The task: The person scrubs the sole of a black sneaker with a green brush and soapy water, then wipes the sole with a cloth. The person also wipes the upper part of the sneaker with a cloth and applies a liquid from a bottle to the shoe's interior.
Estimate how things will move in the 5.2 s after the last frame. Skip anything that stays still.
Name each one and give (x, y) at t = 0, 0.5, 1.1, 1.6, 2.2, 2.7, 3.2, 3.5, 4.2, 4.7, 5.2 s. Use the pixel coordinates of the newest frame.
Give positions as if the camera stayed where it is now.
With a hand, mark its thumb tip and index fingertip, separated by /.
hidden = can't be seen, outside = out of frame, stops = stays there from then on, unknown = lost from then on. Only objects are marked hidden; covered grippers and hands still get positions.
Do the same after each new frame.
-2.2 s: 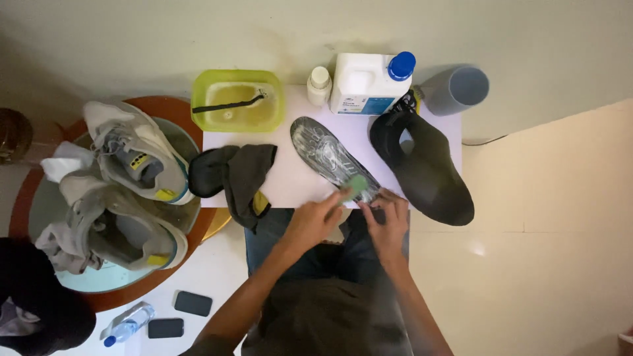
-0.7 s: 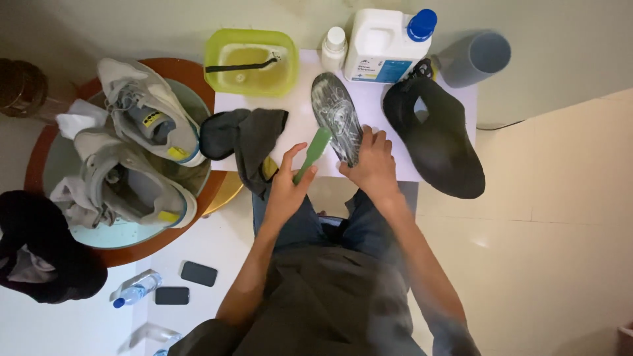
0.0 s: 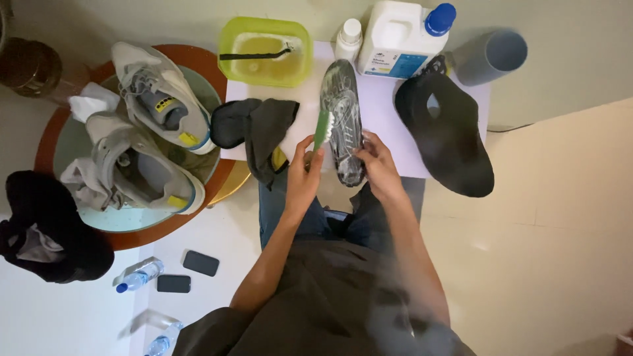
black insole: (342, 121) (338, 116) (331, 127) (345, 128) (338, 134) (377, 101) (353, 116) (331, 117) (341, 130) (356, 139) (356, 135)
green scrub brush: (320, 134) (318, 165) (306, 143) (341, 173) (336, 160) (312, 134) (283, 134) (294, 132) (294, 114) (331, 135) (314, 109)
left hand: (317, 151)/(316, 139) (317, 177)/(312, 156) (303, 159)/(299, 135) (334, 189)/(339, 170) (324, 175)/(329, 153) (303, 159)/(310, 142) (302, 157)/(293, 158) (301, 148)/(292, 149) (293, 136)/(289, 130) (324, 151)/(317, 154) (294, 115)/(307, 125)
right hand: (357, 150)/(357, 132) (349, 156)/(349, 140) (342, 154)/(335, 132) (358, 146)/(351, 139) (355, 157)/(347, 143) (358, 149)/(361, 124) (336, 147)/(326, 136) (339, 153)/(342, 120) (337, 132)/(341, 133) (350, 133)/(355, 141) (359, 142)/(368, 132)

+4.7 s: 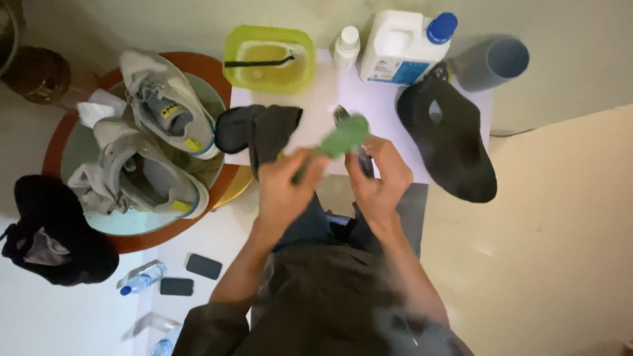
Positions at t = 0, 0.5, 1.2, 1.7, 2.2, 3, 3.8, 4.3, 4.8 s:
black insole: (358, 148) (358, 144) (363, 147) (400, 144) (386, 141) (373, 147) (393, 140) (395, 141) (398, 138)
green scrub brush: (334, 144) (317, 119) (354, 130) (365, 138) (353, 139) (354, 147) (277, 80) (276, 82) (282, 85)
gray and yellow cloth: (261, 132) (261, 132) (261, 132) (261, 132) (261, 132) (261, 132) (261, 132) (261, 132) (272, 141)
left hand: (327, 160)/(320, 162) (298, 125)/(310, 135) (329, 118)/(344, 138) (348, 129)/(350, 143) (340, 137)/(341, 157) (339, 143)/(330, 155) (252, 93)/(247, 68) (263, 79)/(251, 72) (265, 118)/(255, 106)
right hand: (353, 142)/(358, 151) (361, 151)/(371, 141) (374, 151)/(386, 136) (391, 148)/(409, 144) (421, 151)/(430, 150) (378, 153)/(390, 158) (419, 157)/(432, 145) (423, 153)/(440, 143) (428, 148)/(445, 133)

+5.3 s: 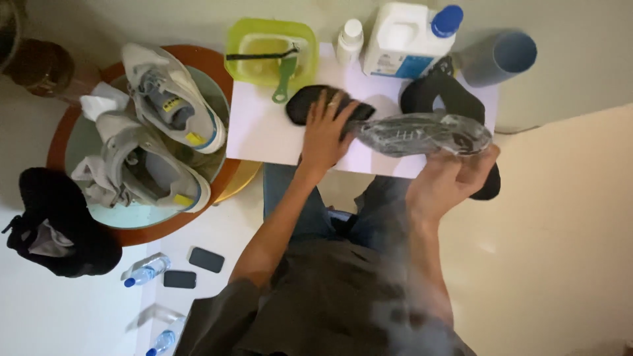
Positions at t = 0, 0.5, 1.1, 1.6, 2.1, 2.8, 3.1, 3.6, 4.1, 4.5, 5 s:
black insole: (422, 134) (450, 136) (411, 132) (419, 134) (456, 137) (438, 147) (453, 149) (440, 152) (359, 128) (351, 122) (348, 121)
gray and yellow cloth: (326, 109) (352, 147) (312, 143) (322, 143) (340, 125) (347, 118) (350, 99) (363, 116) (361, 115) (349, 114) (357, 110)
left hand: (352, 134)/(358, 103) (358, 180)/(373, 164) (292, 117)/(287, 112) (309, 111)/(303, 108) (317, 107)/(321, 83) (339, 117)/(319, 94) (317, 104)/(294, 67) (360, 125)/(383, 125) (316, 122)/(316, 119) (344, 123)/(350, 114) (329, 159)/(332, 127)
right hand: (447, 153)/(471, 130) (491, 148)/(505, 147) (460, 145)/(499, 144) (452, 158)/(502, 156) (481, 171)/(531, 179) (465, 182)/(497, 175) (463, 189)/(488, 176) (425, 188)/(443, 165) (342, 186)/(342, 177) (325, 177)/(328, 167) (319, 156)/(327, 142)

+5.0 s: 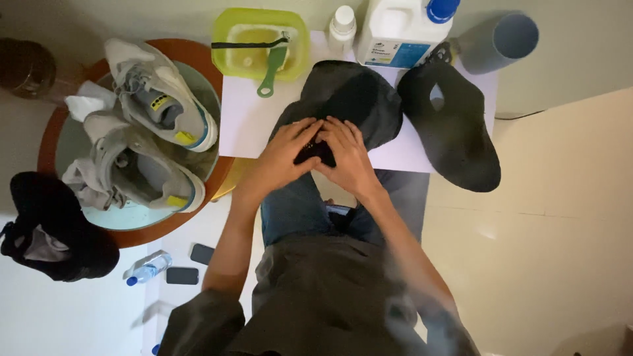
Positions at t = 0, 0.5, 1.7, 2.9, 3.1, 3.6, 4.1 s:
black insole: (338, 116) (338, 109) (341, 112) (336, 100) hidden hidden hidden
gray and yellow cloth: (341, 111) (338, 113) (336, 120) (321, 110) (325, 110) (330, 112) (335, 127)
left hand: (320, 157)/(322, 122) (316, 151)/(322, 129) (336, 134)/(342, 111) (310, 128)/(314, 108) (330, 134)/(333, 117) (281, 115)/(267, 96) (327, 112)/(330, 110)
right hand: (310, 154)/(317, 138) (332, 163)/(334, 162) (348, 146)/(381, 134) (369, 103)/(367, 83) (347, 113)/(338, 80) (321, 138)/(330, 88) (340, 131)/(342, 109)

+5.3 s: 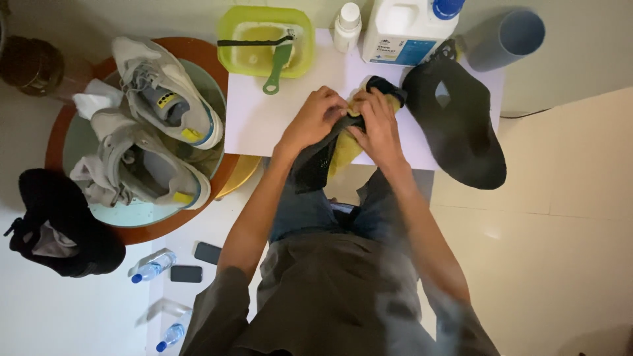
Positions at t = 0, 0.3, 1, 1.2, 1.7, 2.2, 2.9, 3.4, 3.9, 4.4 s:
gray and yellow cloth: (343, 133) (339, 131) (336, 121) (334, 122) (327, 124) (328, 126) (329, 120) (333, 121) (336, 113) (333, 115)
left hand: (344, 110)/(347, 108) (350, 93)/(345, 86) (326, 119)/(331, 111) (325, 147)/(318, 127) (279, 126)/(256, 99) (269, 120)/(272, 103) (288, 122)/(290, 117) (328, 131)/(300, 98) (334, 108)/(305, 114) (312, 92)/(307, 105)
right hand: (348, 123)/(354, 111) (349, 119)/(358, 99) (363, 116)/(356, 92) (363, 117)/(359, 93) (364, 126)/(368, 106) (381, 127)/(371, 109) (354, 133)/(344, 106) (346, 119)/(362, 119) (351, 100)/(354, 91) (346, 92)/(356, 107)

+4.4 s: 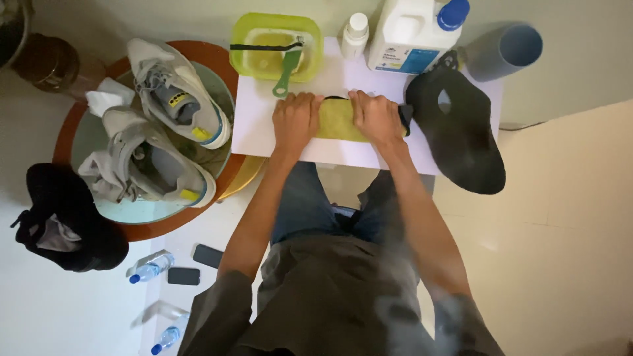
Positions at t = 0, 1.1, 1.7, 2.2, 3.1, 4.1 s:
black insole: hidden hidden hidden hidden (342, 123) (386, 96)
left hand: (320, 96)/(314, 108) (330, 102)/(323, 123) (341, 121)/(328, 109) (330, 131)/(318, 97) (318, 130)/(312, 113) (341, 122)/(358, 95)
right hand: (352, 97)/(361, 112) (360, 94)/(366, 115) (359, 126)/(373, 111) (364, 126)/(384, 82) (375, 151)/(375, 141) (361, 127)/(380, 95)

